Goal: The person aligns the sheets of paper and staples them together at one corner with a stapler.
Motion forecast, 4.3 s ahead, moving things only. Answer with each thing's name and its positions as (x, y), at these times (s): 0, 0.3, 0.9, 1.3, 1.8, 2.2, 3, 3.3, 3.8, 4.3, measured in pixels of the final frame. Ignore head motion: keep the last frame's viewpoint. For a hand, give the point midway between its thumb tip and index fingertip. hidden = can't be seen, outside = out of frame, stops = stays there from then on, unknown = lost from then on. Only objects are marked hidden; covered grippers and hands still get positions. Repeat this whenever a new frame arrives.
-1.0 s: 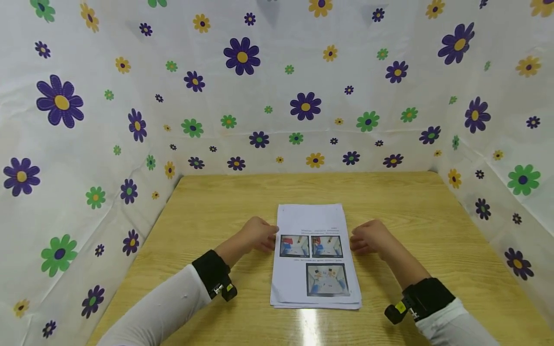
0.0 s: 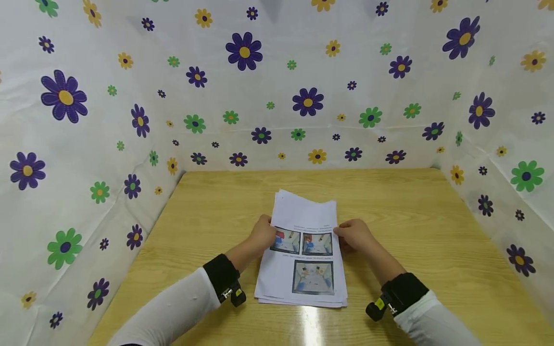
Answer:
stack of printed paper sheets: (303, 248) (304, 238) (309, 168) (313, 196) (313, 178) (316, 181) (313, 170) (314, 181) (313, 185) (313, 199)
left hand: (268, 222) (265, 211) (260, 162) (270, 187) (270, 179) (271, 179) (267, 171) (270, 183) (268, 198) (272, 209)
right hand: (324, 227) (322, 218) (333, 166) (331, 191) (333, 179) (334, 181) (330, 174) (333, 184) (330, 203) (334, 206)

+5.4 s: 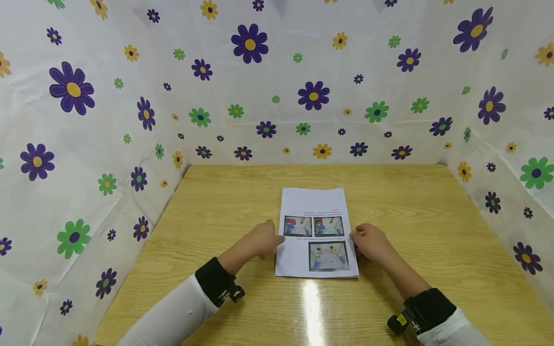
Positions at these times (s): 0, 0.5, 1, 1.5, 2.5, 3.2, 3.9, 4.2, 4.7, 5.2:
small blue stapler: hidden (224, 268) (221, 269) (235, 254) (297, 224) (312, 215) (358, 197) (363, 200) (363, 202) (366, 204)
left hand: (271, 233) (247, 229) (226, 260) (243, 235) (285, 215) (300, 210) (303, 213) (308, 212) (311, 203) (305, 186)
right hand: (340, 229) (339, 239) (332, 236) (320, 236) (291, 224) (304, 209) (344, 194) (350, 197) (351, 199) (338, 200)

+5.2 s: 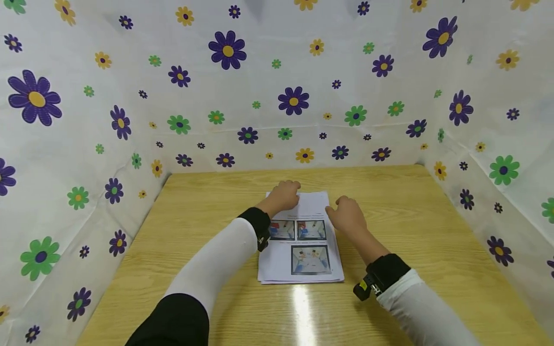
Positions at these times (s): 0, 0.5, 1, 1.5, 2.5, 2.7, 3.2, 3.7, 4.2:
right hand: (321, 203) (317, 222) (319, 223) (319, 217) (320, 203) (320, 204) (321, 204) (320, 205) (334, 198)

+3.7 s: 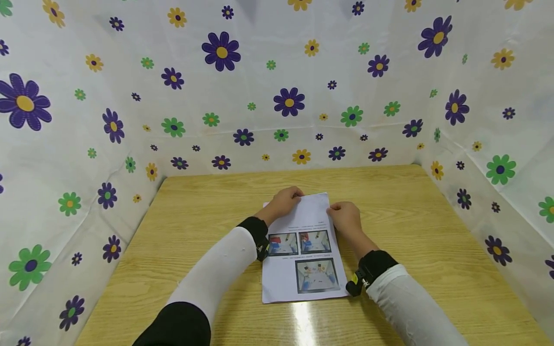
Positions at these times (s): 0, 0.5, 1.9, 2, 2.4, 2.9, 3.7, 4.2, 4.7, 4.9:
small blue stapler: hidden (344, 208) (328, 208) (327, 207) (326, 205) hidden hidden hidden hidden hidden
right hand: (318, 207) (331, 199) (317, 203) (316, 202) (313, 199) (305, 180) (302, 181) stops

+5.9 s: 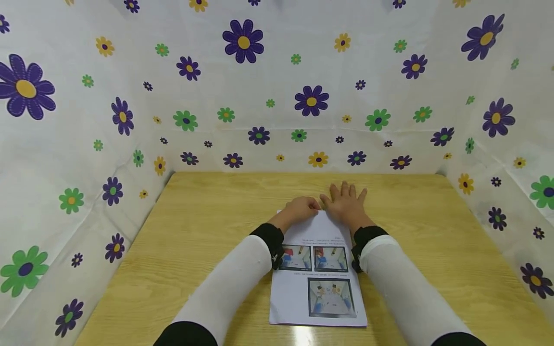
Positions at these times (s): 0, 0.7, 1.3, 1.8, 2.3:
small blue stapler: hidden (346, 214) (347, 214) (360, 224) (360, 229)
right hand: (316, 187) (326, 184) (337, 212) (351, 226) (346, 230)

